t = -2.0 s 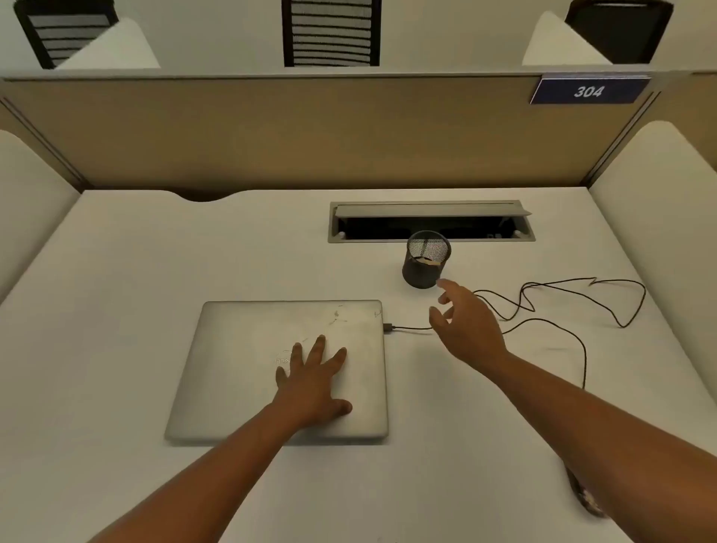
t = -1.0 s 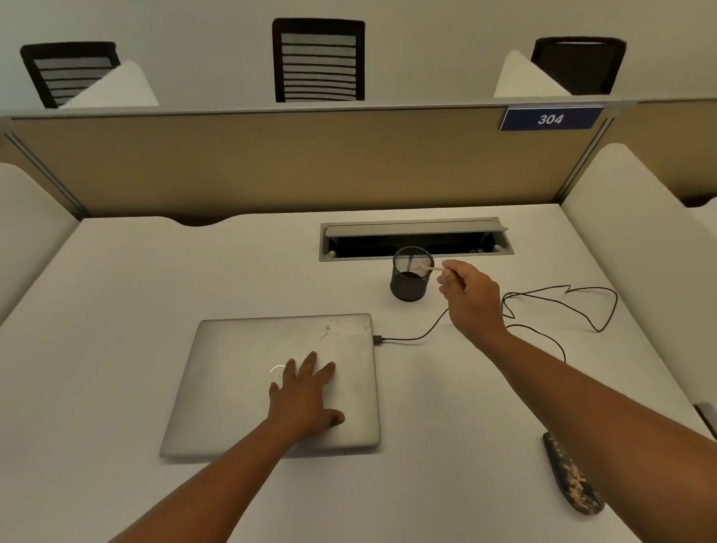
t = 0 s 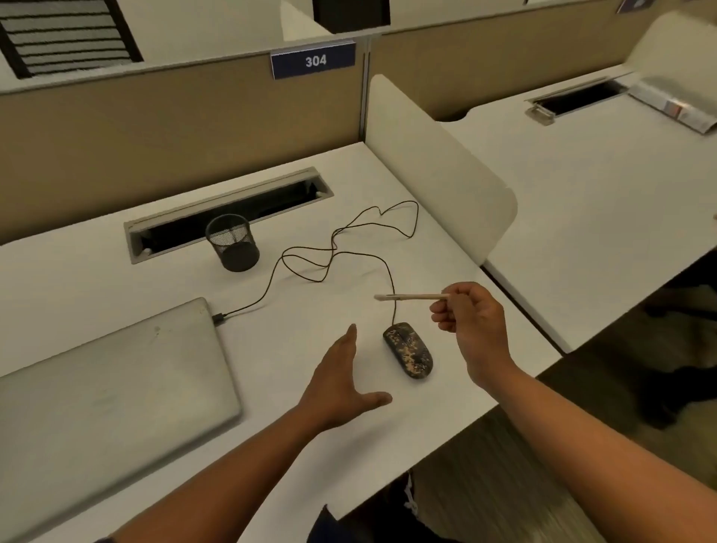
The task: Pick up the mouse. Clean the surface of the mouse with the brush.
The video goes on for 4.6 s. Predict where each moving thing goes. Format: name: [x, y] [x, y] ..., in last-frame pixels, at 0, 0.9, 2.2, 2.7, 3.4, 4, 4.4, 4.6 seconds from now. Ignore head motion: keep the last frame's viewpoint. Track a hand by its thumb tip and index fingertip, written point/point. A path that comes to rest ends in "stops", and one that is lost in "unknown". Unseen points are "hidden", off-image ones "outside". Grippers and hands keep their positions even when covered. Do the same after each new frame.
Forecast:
small wooden-handled brush: [420, 297] [467, 324] outside outside outside outside outside outside
black wired computer mouse: [409, 350] [413, 350] outside outside outside outside outside outside
left hand: [392, 396]/[351, 323] [435, 383]/[388, 305] outside outside outside outside outside outside
right hand: [453, 299]/[442, 298] [482, 332]/[487, 328] outside outside outside outside outside outside

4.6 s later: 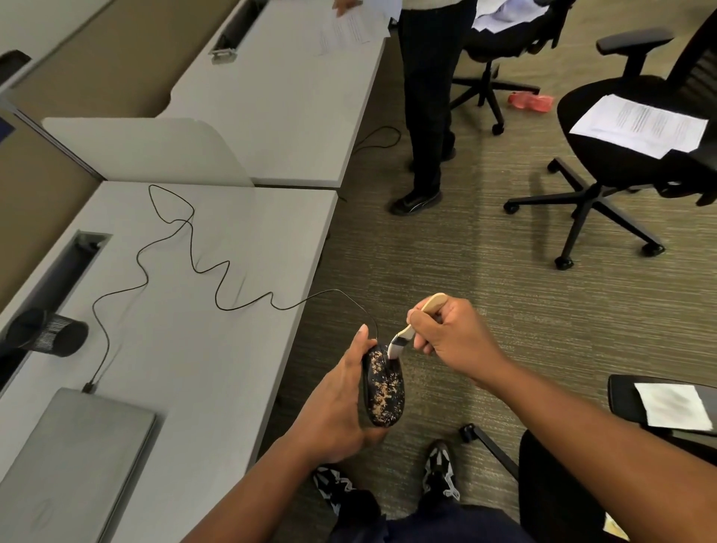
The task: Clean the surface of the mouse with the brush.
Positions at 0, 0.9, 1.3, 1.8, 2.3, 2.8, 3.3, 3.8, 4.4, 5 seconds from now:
left hand: [391, 439]/[361, 330] [395, 438]/[362, 330] [398, 435]/[359, 328] [393, 433]/[352, 327] [395, 431]/[350, 322] stops
right hand: [409, 315]/[409, 326] [414, 314]/[411, 326] [422, 322]/[417, 321] [419, 330]/[412, 323] [410, 327]/[403, 329] [406, 311]/[399, 319] [397, 316]/[395, 324] [403, 317]/[399, 319] [419, 308]/[417, 315] [410, 320]/[405, 323]

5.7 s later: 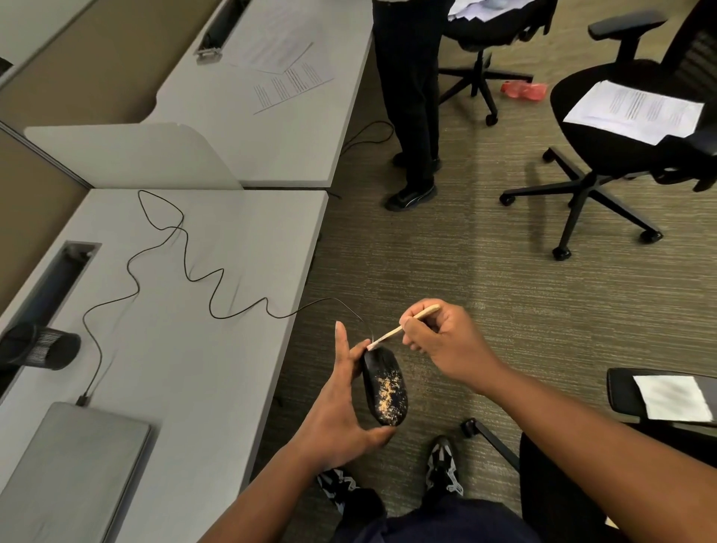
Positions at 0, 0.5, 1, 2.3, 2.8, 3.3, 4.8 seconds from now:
small wooden-handled brush: [402, 328] [404, 330] [412, 335] [399, 334] [405, 337] [423, 331] [426, 328]
black wired computer mouse: [384, 386] [380, 377] [368, 363] [365, 357] [362, 353] stops
left hand: [399, 432]/[337, 326] [395, 423]/[332, 320] [385, 408]/[319, 313] [385, 403]/[321, 309] [385, 397]/[316, 307] [385, 393]/[307, 307] [384, 396]/[327, 312]
right hand: [404, 321]/[403, 328] [408, 331]/[398, 326] [424, 335]/[407, 332] [404, 326]/[396, 327] [412, 328]/[406, 329] [426, 323]/[421, 324] [429, 319]/[424, 320]

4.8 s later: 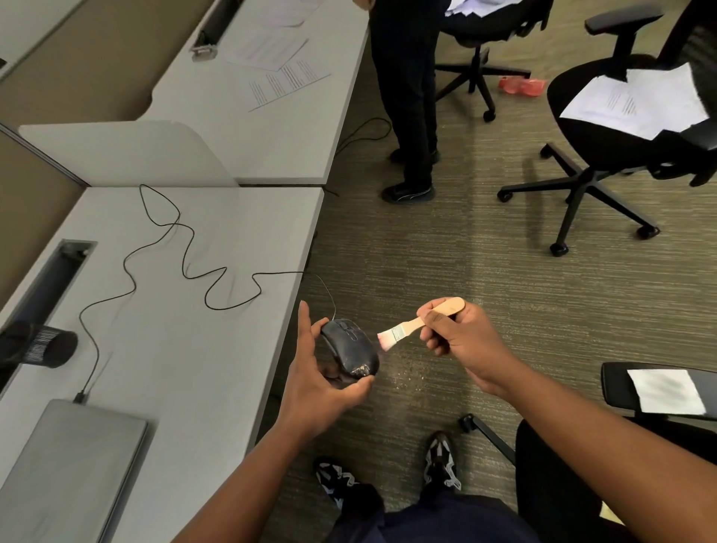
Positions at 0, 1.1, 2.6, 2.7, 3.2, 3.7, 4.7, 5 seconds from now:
small wooden-handled brush: [420, 322] [403, 340] [409, 335] [410, 335] [417, 325] [429, 315] [422, 311] [418, 334]
black wired computer mouse: [351, 349] [352, 352] [358, 348] [360, 349] [367, 357] [374, 362] [380, 370] [379, 367]
left hand: [378, 390]/[322, 307] [381, 389]/[325, 308] [381, 394]/[338, 308] [380, 397]/[339, 308] [382, 405]/[345, 312] [386, 411]/[351, 312] [384, 422]/[350, 315] [384, 419]/[354, 313]
right hand: [422, 314]/[418, 315] [404, 335]/[398, 337] [412, 321]/[406, 326] [411, 321]/[407, 326] [418, 314]/[415, 316] [425, 312]/[423, 311] [421, 307]/[418, 312] [415, 325]/[413, 336]

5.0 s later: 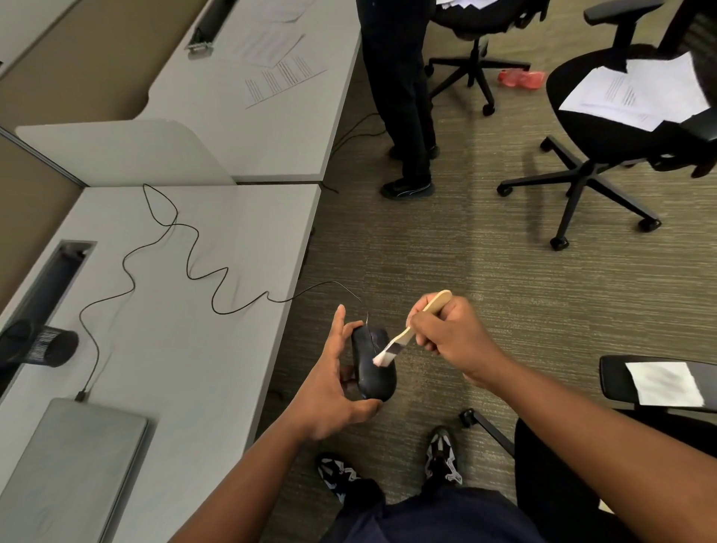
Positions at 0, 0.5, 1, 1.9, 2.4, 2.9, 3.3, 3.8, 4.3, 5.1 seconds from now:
small wooden-handled brush: [412, 329] [412, 313] [402, 331] [399, 323] [391, 337] [396, 332] [400, 324] [412, 339] [407, 337] [416, 351]
black wired computer mouse: [374, 363] [376, 365] [372, 366] [368, 364] [370, 356] [374, 353] [373, 358] [364, 355] [362, 356] [357, 356]
left hand: [379, 414]/[349, 309] [384, 417]/[349, 310] [382, 412]/[336, 306] [383, 403]/[319, 302] [393, 398]/[340, 307] [397, 398]/[356, 314] [398, 405]/[343, 306] [388, 402]/[350, 309] [389, 401]/[355, 313] [384, 392]/[358, 319]
right hand: [409, 321]/[407, 331] [410, 319]/[405, 318] [405, 338]/[395, 335] [396, 327]/[381, 318] [385, 342]/[373, 329] [387, 348]/[380, 325] [396, 315]/[385, 315] [414, 330]/[402, 340] [406, 337]/[401, 341] [421, 354]/[410, 352]

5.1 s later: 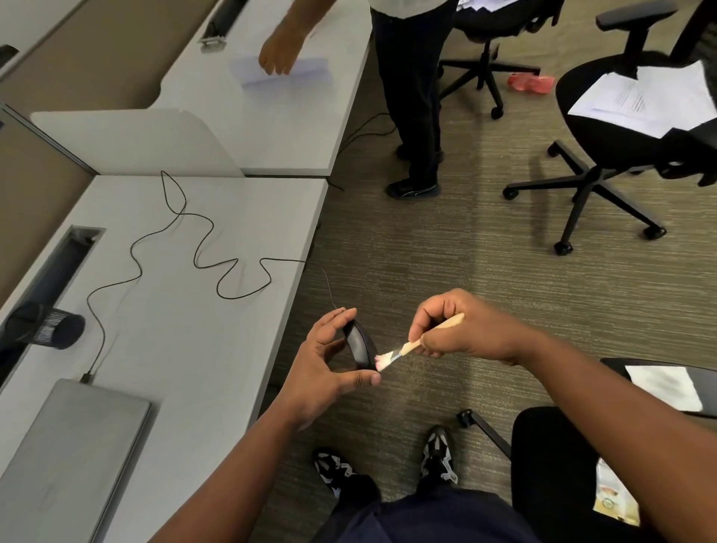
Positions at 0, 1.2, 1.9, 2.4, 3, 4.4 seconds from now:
small wooden-handled brush: [418, 341] [393, 319] [397, 338] [397, 327] [397, 342] [389, 322]
black wired computer mouse: [360, 345] [363, 349] [348, 332] [349, 334] [348, 334] [348, 326]
left hand: [385, 381]/[362, 310] [344, 336]/[359, 309] [343, 322]/[340, 299] [343, 323]/[339, 299] [347, 327]/[341, 300] [335, 314]/[334, 300]
right hand: [423, 344]/[412, 342] [392, 316]/[381, 319] [399, 334]/[387, 339] [399, 326]/[384, 331] [398, 339]/[386, 349] [384, 324]/[374, 319]

